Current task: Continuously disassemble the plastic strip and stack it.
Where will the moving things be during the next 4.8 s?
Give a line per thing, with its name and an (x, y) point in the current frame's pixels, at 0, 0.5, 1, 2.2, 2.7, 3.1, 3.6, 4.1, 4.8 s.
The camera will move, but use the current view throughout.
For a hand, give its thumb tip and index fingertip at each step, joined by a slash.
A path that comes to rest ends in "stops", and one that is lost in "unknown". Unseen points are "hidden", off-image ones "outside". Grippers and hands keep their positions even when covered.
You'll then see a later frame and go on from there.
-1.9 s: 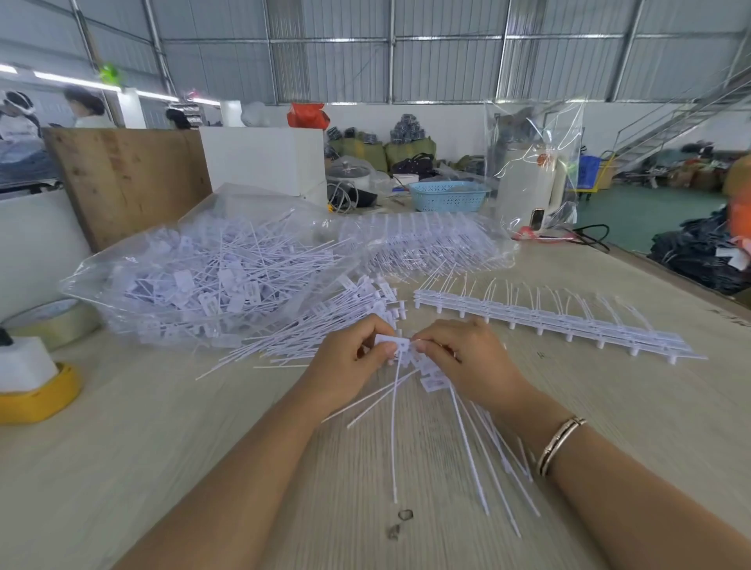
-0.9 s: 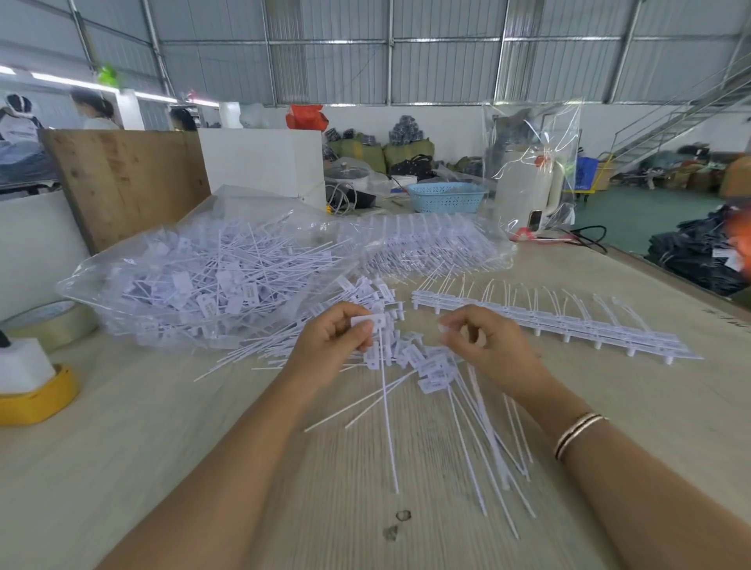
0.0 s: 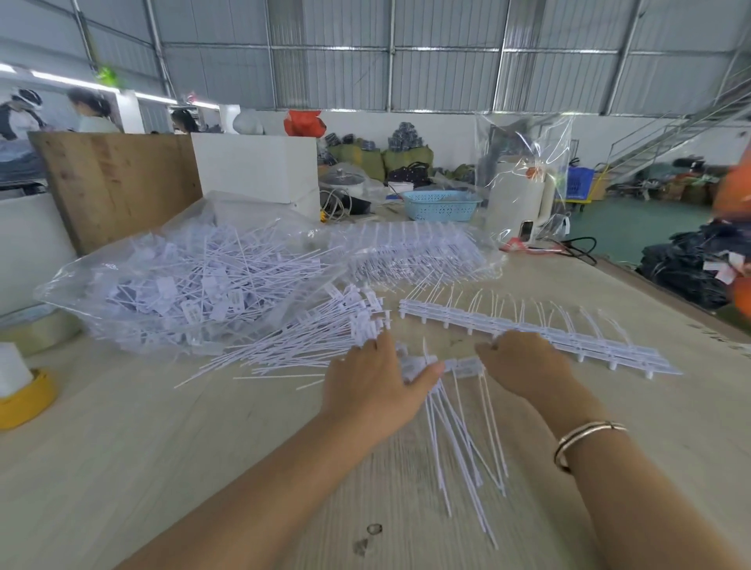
white plastic seal strip: (535, 335) (535, 335) (535, 335) (533, 339) (552, 361) (487, 353) (359, 384) (289, 384) (277, 392)
bunch of white plastic seals: (437, 394) (389, 387) (361, 376) (338, 358) (338, 358) (338, 358) hidden hidden hidden
left hand: (441, 363)/(394, 350) (415, 401)/(375, 356) (355, 381)/(351, 366) (439, 414)/(442, 412) (473, 339)/(479, 339) (460, 330)/(472, 334) (398, 272)/(400, 292) (395, 363)/(365, 376) (404, 374)/(403, 373)
right hand: (485, 343)/(497, 372) (408, 393)/(402, 414) (449, 330)/(428, 340) (480, 322)/(471, 319) (471, 328)/(471, 324) (460, 315)/(453, 328) (487, 291)/(478, 313) (430, 325)/(417, 330) (407, 393)/(413, 366)

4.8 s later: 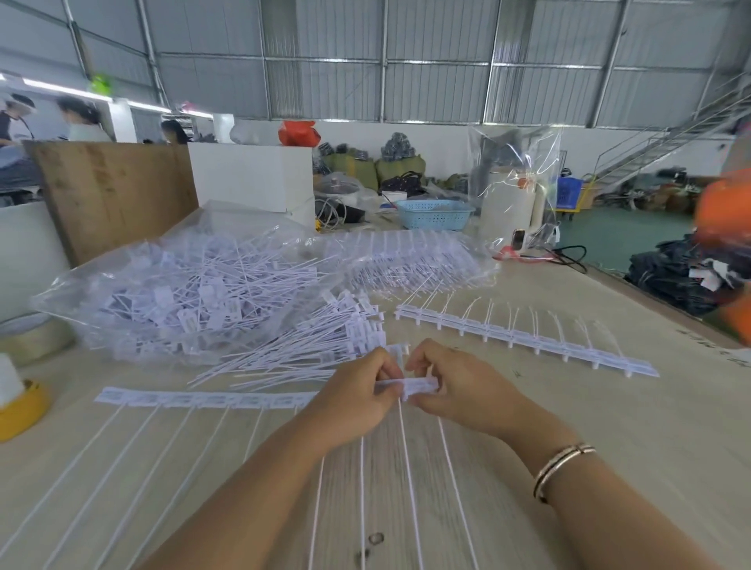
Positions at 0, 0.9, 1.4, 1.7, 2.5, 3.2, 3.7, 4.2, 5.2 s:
white plastic seal strip: (276, 401) (256, 400) (242, 401) (241, 401) (248, 399) (263, 404) (255, 398) (259, 400) (270, 402)
white plastic seal tag: hidden hidden (442, 376) (427, 409) (431, 417) (431, 417) (431, 417) (431, 417) hidden
white plastic seal tag: hidden hidden hidden hidden hidden hidden (440, 393) (410, 431) hidden
left hand: (403, 381)/(402, 381) (404, 394)/(395, 389) (391, 383)/(385, 382) (393, 386)/(394, 389) (375, 388)/(370, 400) (393, 388)/(388, 392) (381, 384)/(382, 390) (378, 391)/(389, 381) (390, 400)/(392, 376)
right hand: (406, 400)/(412, 374) (403, 381)/(404, 388) (426, 362)/(428, 375) (407, 416)/(411, 400) (398, 378)/(394, 376) (396, 383)/(391, 369) (410, 382)/(409, 376) (388, 389)/(384, 365) (394, 408)/(383, 375)

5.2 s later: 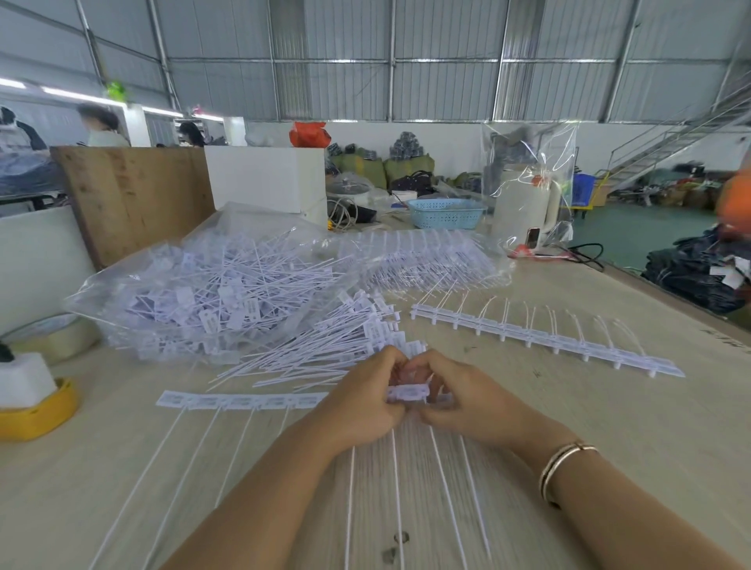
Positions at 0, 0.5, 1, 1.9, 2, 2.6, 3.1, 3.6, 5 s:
white plastic seal strip: (293, 401) (305, 399) (301, 397) (307, 388) (310, 386) (308, 390) (326, 382) (323, 375) (318, 383)
white plastic seal tag: hidden hidden hidden (456, 405) (457, 403) (483, 439) stops
left hand: (410, 399)/(412, 375) (408, 400)/(393, 410) (415, 389)/(401, 395) (411, 389)/(419, 394) (403, 386)/(422, 390) (396, 379)/(410, 365) (407, 377)/(414, 349) (416, 381)/(407, 387) (399, 366)/(404, 362)
right hand: (415, 407)/(403, 374) (412, 412)/(422, 397) (420, 390)/(420, 396) (424, 392)/(420, 403) (429, 392)/(425, 401) (418, 375)/(418, 370) (414, 390)/(414, 363) (417, 380)/(414, 383) (414, 383)/(409, 359)

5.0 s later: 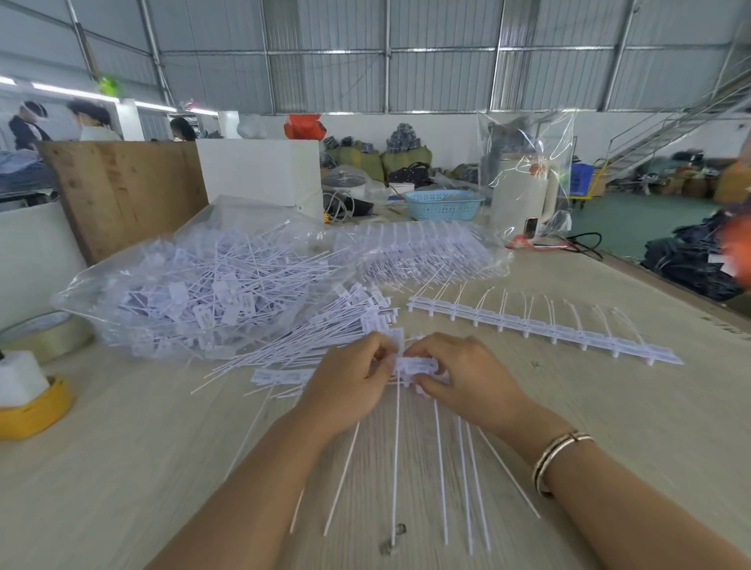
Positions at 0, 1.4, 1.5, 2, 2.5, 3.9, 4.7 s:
white plastic seal strip: (315, 376) (326, 370) (327, 368) (313, 372) (323, 379) (346, 368) (338, 372)
left hand: (396, 358)/(401, 354) (399, 365)/(404, 368) (402, 367)/(406, 367) (388, 366)/(394, 365) (392, 362)/(397, 337) (409, 365)/(405, 365) (404, 363)/(404, 360)
right hand: (411, 375)/(406, 351) (449, 358)/(416, 366) (443, 354)/(417, 343) (424, 377)/(422, 366) (398, 382)/(386, 338) (410, 362)/(408, 366) (427, 376)/(420, 362)

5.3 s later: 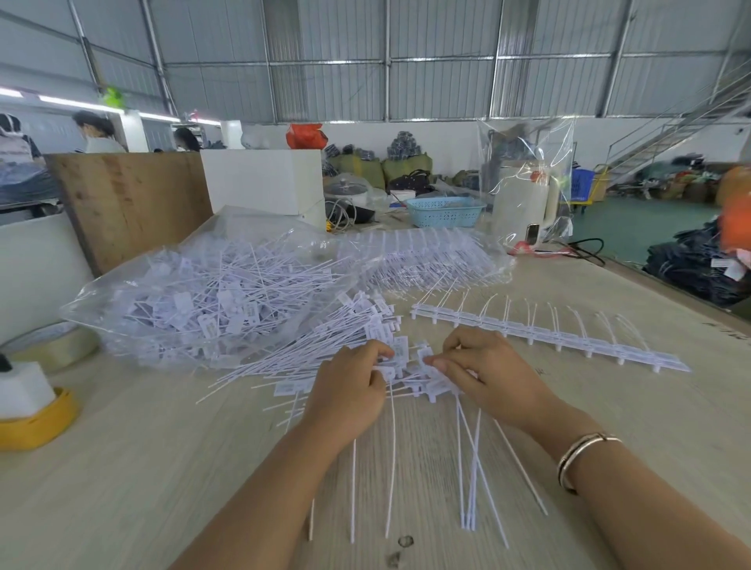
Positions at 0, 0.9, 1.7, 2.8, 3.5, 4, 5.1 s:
white plastic seal strip: (329, 385) (372, 380) (376, 374) (357, 375) (393, 372) stops
left hand: (376, 363)/(395, 348) (397, 363)/(390, 390) (411, 366)/(401, 377) (375, 339)/(378, 363) (401, 366)/(410, 352) (409, 364)/(398, 381) (417, 363)/(398, 378)
right hand: (433, 360)/(423, 362) (414, 381)/(406, 368) (413, 373)/(409, 373) (436, 380)/(435, 371) (403, 384)/(400, 346) (411, 379)/(415, 361) (419, 360)/(416, 378)

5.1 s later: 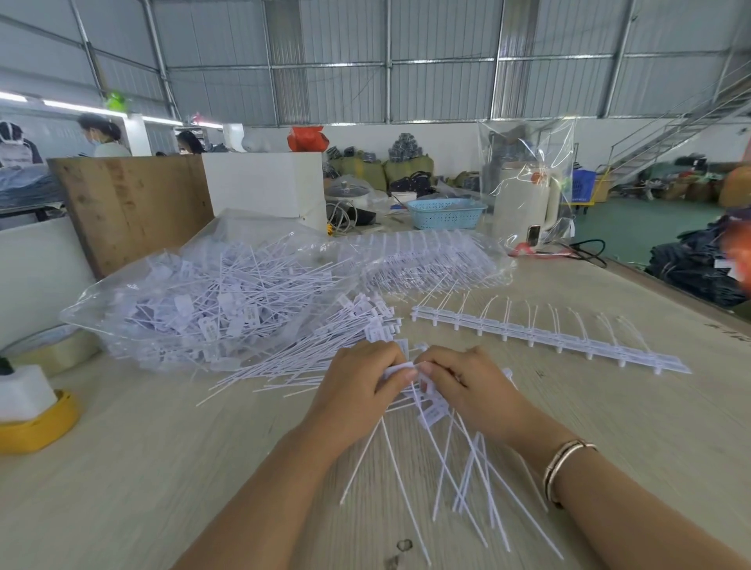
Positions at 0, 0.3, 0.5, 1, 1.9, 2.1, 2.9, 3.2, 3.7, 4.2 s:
white plastic seal strip: (397, 371) (384, 355) (388, 363) (396, 369) (407, 364) (412, 366) (405, 371) (404, 369) (400, 372) hidden
left hand: (416, 365)/(398, 380) (399, 347)/(385, 367) (392, 359)/(388, 375) (386, 369)/(395, 378) (400, 356)/(407, 369) (408, 360)/(414, 372) (418, 365)/(414, 372) (418, 364)/(419, 372) (418, 361)/(408, 353) (438, 385)/(400, 420)
right hand: (418, 363)/(416, 381) (456, 345)/(457, 354) (427, 379)/(436, 368) (401, 374)/(397, 345) (416, 376)/(407, 344) (425, 373)/(417, 352) (423, 362)/(418, 367) (424, 361)/(417, 377) (420, 374)/(431, 361) (505, 386)/(530, 424)

